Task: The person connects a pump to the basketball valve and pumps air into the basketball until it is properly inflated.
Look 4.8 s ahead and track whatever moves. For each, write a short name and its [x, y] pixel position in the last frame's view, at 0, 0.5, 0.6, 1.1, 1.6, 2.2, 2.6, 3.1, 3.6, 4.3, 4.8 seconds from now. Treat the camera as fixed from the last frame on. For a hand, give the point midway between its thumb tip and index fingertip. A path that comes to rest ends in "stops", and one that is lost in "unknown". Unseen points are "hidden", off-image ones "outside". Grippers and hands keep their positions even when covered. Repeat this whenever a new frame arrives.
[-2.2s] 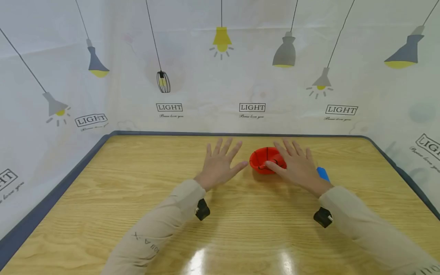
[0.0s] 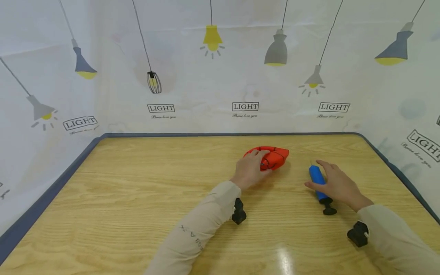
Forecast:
small red basketball: [268, 158] [268, 158] [268, 158] [268, 158] [268, 159] [268, 162] [260, 164] [257, 166] [255, 170] [251, 170] [248, 165]
blue hand pump: [320, 186] [321, 185] [321, 186] [320, 186] [321, 185] [322, 181] [319, 180] [313, 180] [308, 183] [302, 187] [296, 195]
left hand: [269, 160] [267, 159] [266, 159] [266, 159] [265, 158] [263, 158] [256, 159] [253, 160] [250, 163] [247, 163] [244, 161]
right hand: [308, 171] [308, 169] [308, 170] [308, 172] [309, 173] [309, 168] [305, 166] [297, 164] [287, 165] [279, 169] [273, 174]

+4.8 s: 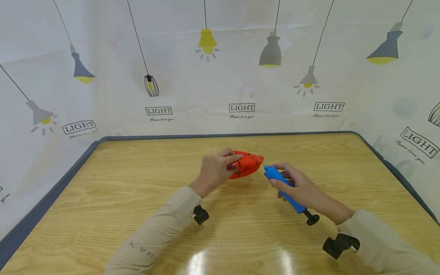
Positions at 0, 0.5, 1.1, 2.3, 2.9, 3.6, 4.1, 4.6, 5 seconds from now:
small red basketball: [242, 164] [237, 157] [237, 156] [233, 152] [232, 152] [232, 156] [235, 158] [229, 157] [228, 159]
blue hand pump: [285, 190] [280, 199] [272, 197] [269, 195] [266, 195] [263, 194] [267, 190] [264, 188] [267, 191]
right hand: [269, 173] [259, 186] [252, 185] [250, 183] [245, 181] [241, 179] [245, 175] [250, 179] [251, 181]

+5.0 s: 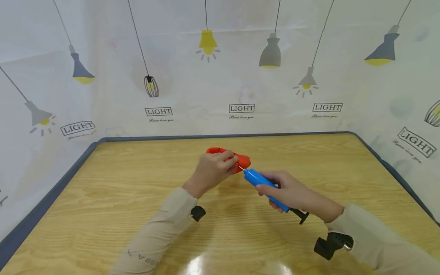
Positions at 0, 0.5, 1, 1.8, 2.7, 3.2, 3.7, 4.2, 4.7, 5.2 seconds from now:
small red basketball: [229, 160] [227, 160] [226, 161] [228, 162] [221, 153] [222, 158] [212, 160] [212, 159] [207, 160] [201, 161]
blue hand pump: [268, 191] [265, 192] [259, 187] [261, 188] [251, 174] [248, 174] [246, 173] [243, 173] [243, 174] [238, 174]
left hand: [236, 162] [234, 167] [235, 166] [238, 164] [229, 152] [228, 152] [245, 163] [252, 169] [248, 171] [243, 171]

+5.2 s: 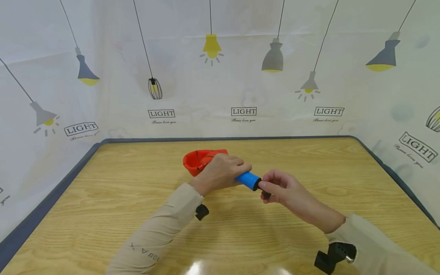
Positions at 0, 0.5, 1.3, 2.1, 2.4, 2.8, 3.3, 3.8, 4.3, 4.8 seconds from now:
small red basketball: [204, 163] [203, 160] [191, 156] [198, 160] [189, 161] [191, 161] [187, 161] [185, 154] [190, 159] [188, 150]
blue hand pump: [241, 176] [238, 176] [225, 169] [234, 177] [226, 171] [228, 172] [223, 167] [219, 164] [225, 171] [222, 164]
left hand: [246, 174] [243, 173] [232, 167] [240, 171] [233, 167] [234, 167] [229, 164] [226, 161] [229, 166] [229, 160]
right hand: [259, 182] [259, 186] [286, 203] [264, 190] [281, 200] [253, 183] [260, 185] [273, 194] [250, 187] [250, 184]

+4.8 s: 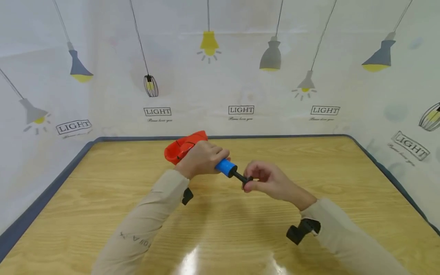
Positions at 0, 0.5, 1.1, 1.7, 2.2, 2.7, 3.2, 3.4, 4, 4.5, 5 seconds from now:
small red basketball: [186, 149] [184, 157] [184, 159] [187, 163] [187, 162] [185, 160] [188, 164] [186, 161] stops
blue hand pump: [220, 163] [218, 170] [213, 171] [218, 172] [217, 172] [217, 171] [215, 168] [219, 171] [218, 170] [214, 169] [215, 172]
left hand: [227, 159] [224, 164] [221, 167] [223, 166] [224, 167] [224, 166] [222, 164] [227, 165] [225, 164] [220, 164] [221, 167]
right hand: [249, 183] [271, 203] [265, 202] [251, 193] [240, 184] [257, 194] [262, 196] [249, 188] [259, 194] [262, 198] [242, 188]

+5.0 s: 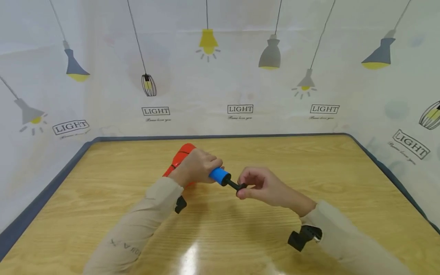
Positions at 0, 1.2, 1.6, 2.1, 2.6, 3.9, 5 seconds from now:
right hand: [242, 188] [241, 189] [261, 200] [240, 190] [242, 185] [259, 193] [247, 189]

